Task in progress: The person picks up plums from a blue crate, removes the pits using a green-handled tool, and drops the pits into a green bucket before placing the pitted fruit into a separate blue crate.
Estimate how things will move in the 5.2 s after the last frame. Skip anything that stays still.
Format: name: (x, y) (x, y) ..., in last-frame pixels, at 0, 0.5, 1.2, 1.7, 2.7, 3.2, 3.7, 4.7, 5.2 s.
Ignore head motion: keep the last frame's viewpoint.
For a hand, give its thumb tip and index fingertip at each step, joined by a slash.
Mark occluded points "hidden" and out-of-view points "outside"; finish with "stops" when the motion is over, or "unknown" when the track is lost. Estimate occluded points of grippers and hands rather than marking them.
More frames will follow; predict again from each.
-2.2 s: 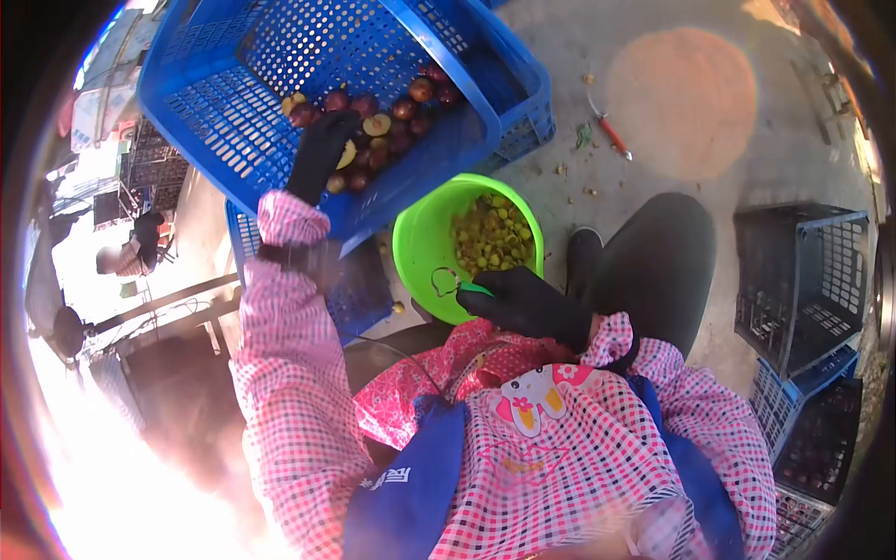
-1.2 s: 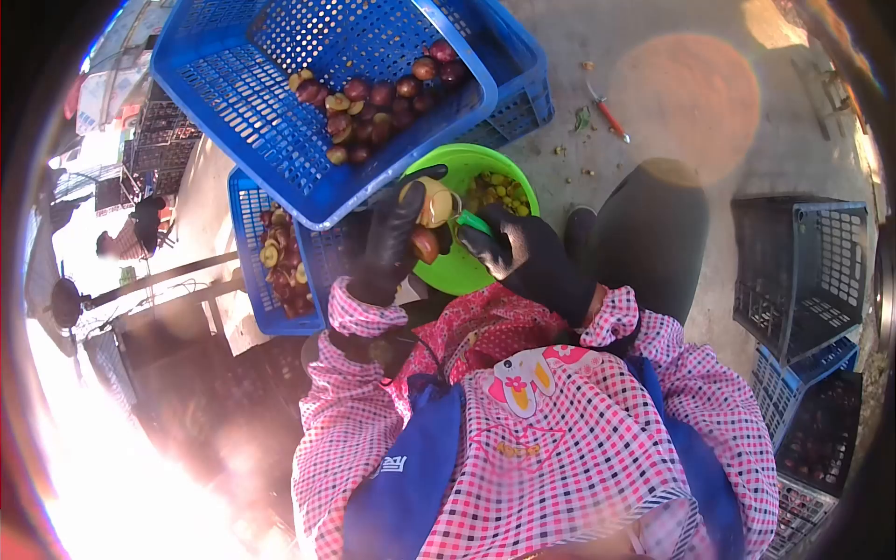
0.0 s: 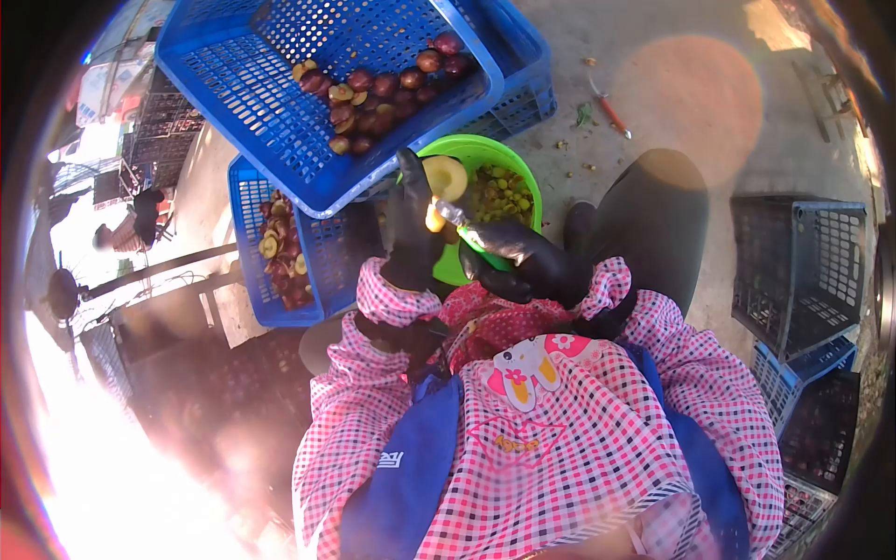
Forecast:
green-handled pitting tool: (469, 232) (464, 221) (484, 182) (480, 209) (474, 222) (474, 232) (473, 216) (479, 204) (479, 208)
split red plum: hidden hidden (388, 111) (436, 192) (454, 208) (421, 165) hidden hidden hidden
left hand: (397, 163)/(451, 169) (316, 130)/(304, 122) (361, 111)/(385, 96) (418, 185)/(451, 174) (418, 166)/(466, 187) (360, 145)/(413, 130) (383, 100)/(383, 91) (422, 173)/(452, 165) (438, 169)/(466, 180)
right hand: (480, 224)/(479, 273) (458, 230)/(469, 250) (478, 200)/(484, 196) (479, 227)/(487, 228) (470, 241)/(483, 245) (486, 237)/(480, 279) (469, 225)/(471, 233) (480, 219)/(490, 217) (484, 218)/(490, 236)

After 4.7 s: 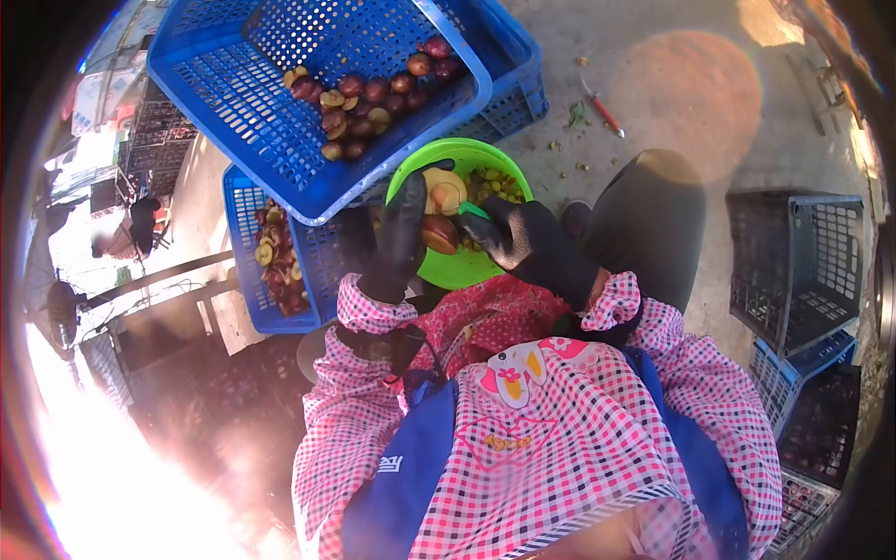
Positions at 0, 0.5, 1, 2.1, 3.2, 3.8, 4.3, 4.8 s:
green-handled pitting tool: (469, 209) (469, 213) (468, 229) (471, 196) (472, 201) (466, 213) (470, 227) (465, 220)
split red plum: (442, 207) (452, 211) (410, 201) hidden hidden hidden hidden hidden
split red plum: hidden hidden hidden hidden (438, 183) (445, 200) (455, 191) hidden
left hand: (411, 179)/(442, 170) (427, 175)/(456, 184) (395, 196)/(380, 174) (375, 66)/(379, 69) (394, 176)/(432, 169) (399, 178)/(455, 174) (409, 176)/(465, 171) (377, 65)/(383, 64)
right hand: (470, 224)/(481, 222) (474, 223)/(481, 240) (478, 223)/(477, 272) (466, 203)/(463, 231) (473, 217)/(480, 204) (464, 230)/(467, 223) (479, 229)/(478, 262) (462, 235)/(470, 242)

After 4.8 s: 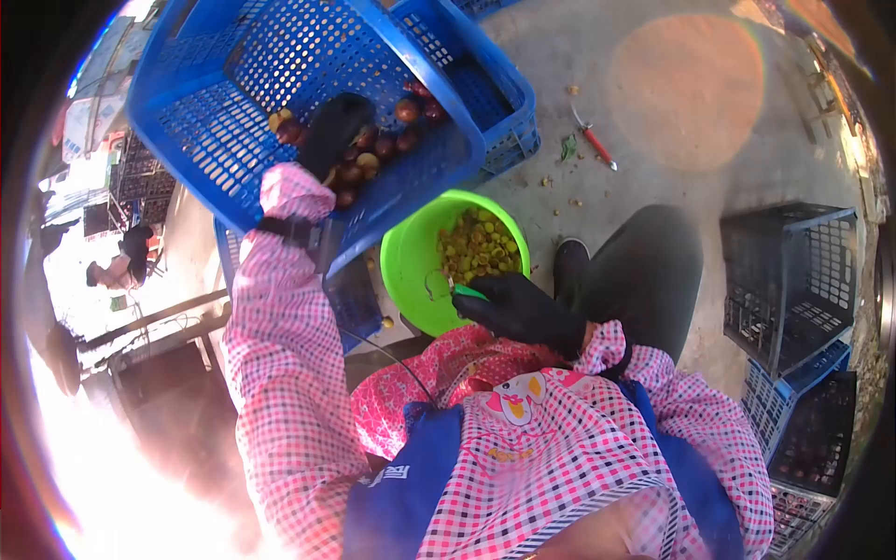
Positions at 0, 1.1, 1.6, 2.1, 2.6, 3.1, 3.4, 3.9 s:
green-handled pitting tool: (462, 290) (463, 287) (463, 292) (466, 305) (460, 321) (468, 284) (485, 260) (487, 263)
split red plum: (406, 109) (430, 290) (440, 287) (448, 291) (415, 269) hidden hidden hidden
left hand: (363, 114)/(369, 112) (384, 266)/(439, 260) (402, 261)/(447, 259) (418, 263)/(460, 264) (368, 250)/(391, 256) (379, 114)/(363, 98) (412, 93)/(410, 87) (429, 114)/(429, 115)
right hand: (460, 308)/(468, 310) (465, 308)/(473, 294) (472, 322)/(461, 308) (474, 320)/(474, 330) (474, 319)/(474, 352) (466, 291)/(471, 309) (480, 269)/(481, 286) (487, 276)/(479, 289)

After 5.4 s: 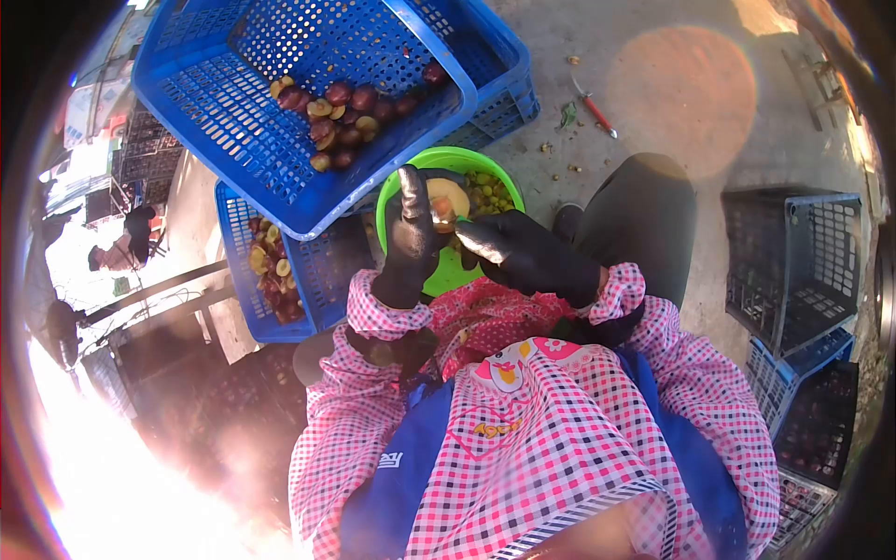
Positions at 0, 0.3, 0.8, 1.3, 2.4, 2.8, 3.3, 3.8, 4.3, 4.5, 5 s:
green-handled pitting tool: (461, 221) (470, 238) (465, 230) (487, 190) (463, 228) (464, 226) (466, 233) (462, 257) (449, 269) (447, 256) (464, 217)
split red plum: (435, 73) (435, 73) hidden hidden (440, 232) (445, 234) (450, 235) (448, 246) (266, 258) hidden hidden
left hand: (408, 176)/(455, 184) (390, 171)/(455, 167) (418, 65)/(409, 57) (413, 66)/(424, 59) (413, 210)/(433, 194) (411, 200)/(453, 205) (418, 192)/(452, 210) (436, 205)/(464, 231) (249, 250)/(250, 236) (249, 176)/(237, 163) (412, 101)/(416, 98)
right hand: (465, 249)/(463, 251) (480, 233)/(470, 281) (463, 241)/(473, 247) (482, 203)/(478, 211) (462, 254)/(471, 236) (460, 258)/(467, 240) (465, 263)/(466, 260) (467, 258)/(487, 294) (450, 276)/(468, 298) (444, 267)/(457, 288) (456, 228)/(459, 246)

